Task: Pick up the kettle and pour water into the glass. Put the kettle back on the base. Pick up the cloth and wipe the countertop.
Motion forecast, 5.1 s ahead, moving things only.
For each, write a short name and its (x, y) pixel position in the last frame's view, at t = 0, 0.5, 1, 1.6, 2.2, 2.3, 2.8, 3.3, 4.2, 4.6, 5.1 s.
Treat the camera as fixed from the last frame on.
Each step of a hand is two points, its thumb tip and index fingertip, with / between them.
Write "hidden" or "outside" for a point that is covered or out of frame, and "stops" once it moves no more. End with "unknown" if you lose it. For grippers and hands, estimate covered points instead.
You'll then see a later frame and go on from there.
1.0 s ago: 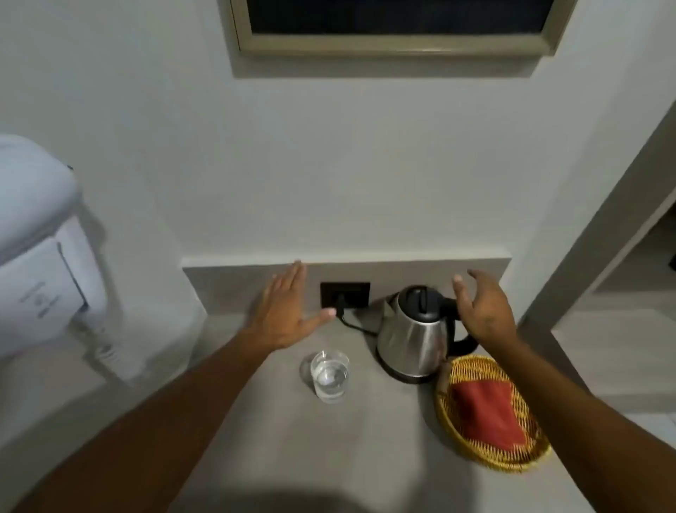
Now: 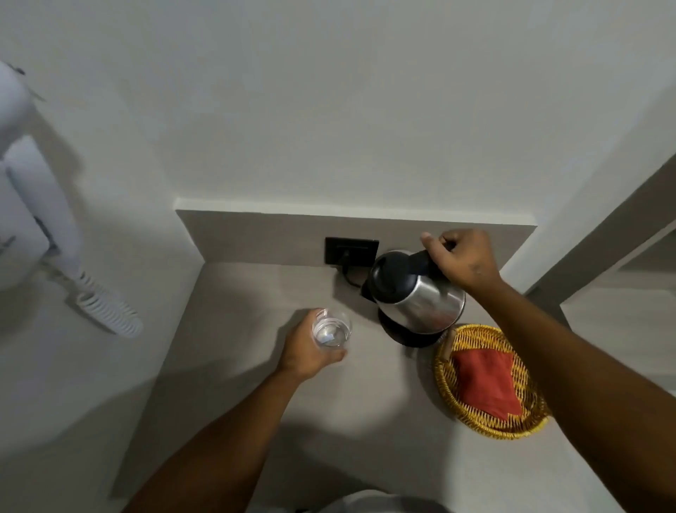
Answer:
steel electric kettle: (415, 293) (386, 285) (380, 277) (383, 269) (379, 284) (380, 289) (415, 292) (421, 294) stops
red cloth: (486, 381) (486, 381) (486, 381) (486, 381) (486, 381) (486, 381) (486, 381) (486, 381) (486, 381) (477, 365) (484, 361)
right hand: (425, 233)/(436, 260) (346, 253)/(376, 259) (327, 260)/(360, 258) (325, 252)/(356, 250) (341, 249)/(369, 257) (357, 244)/(379, 258) (471, 254)/(463, 275) (481, 264)/(471, 284) (493, 268)/(482, 276) (458, 361)/(478, 347) (477, 371)/(484, 349)

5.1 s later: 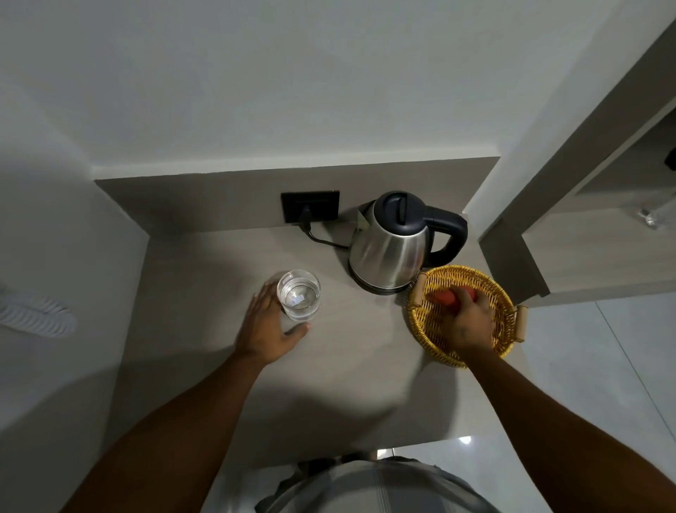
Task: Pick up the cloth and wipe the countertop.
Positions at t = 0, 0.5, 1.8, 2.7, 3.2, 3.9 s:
clear drinking glass: (299, 295) (299, 295) (258, 278) (276, 293) (304, 302) (303, 303)
red cloth: (454, 300) (356, 317) (321, 291) (346, 308) (352, 311) (442, 306)
left hand: (310, 325)/(292, 283) (310, 322)/(286, 281) (282, 300)/(254, 266) (299, 314)/(272, 279) (320, 324)/(297, 288) (324, 326)/(301, 288)
right hand: (448, 310)/(453, 288) (349, 344)/(347, 307) (306, 312)/(307, 287) (330, 327)/(336, 301) (333, 332)/(339, 306) (421, 317)/(434, 294)

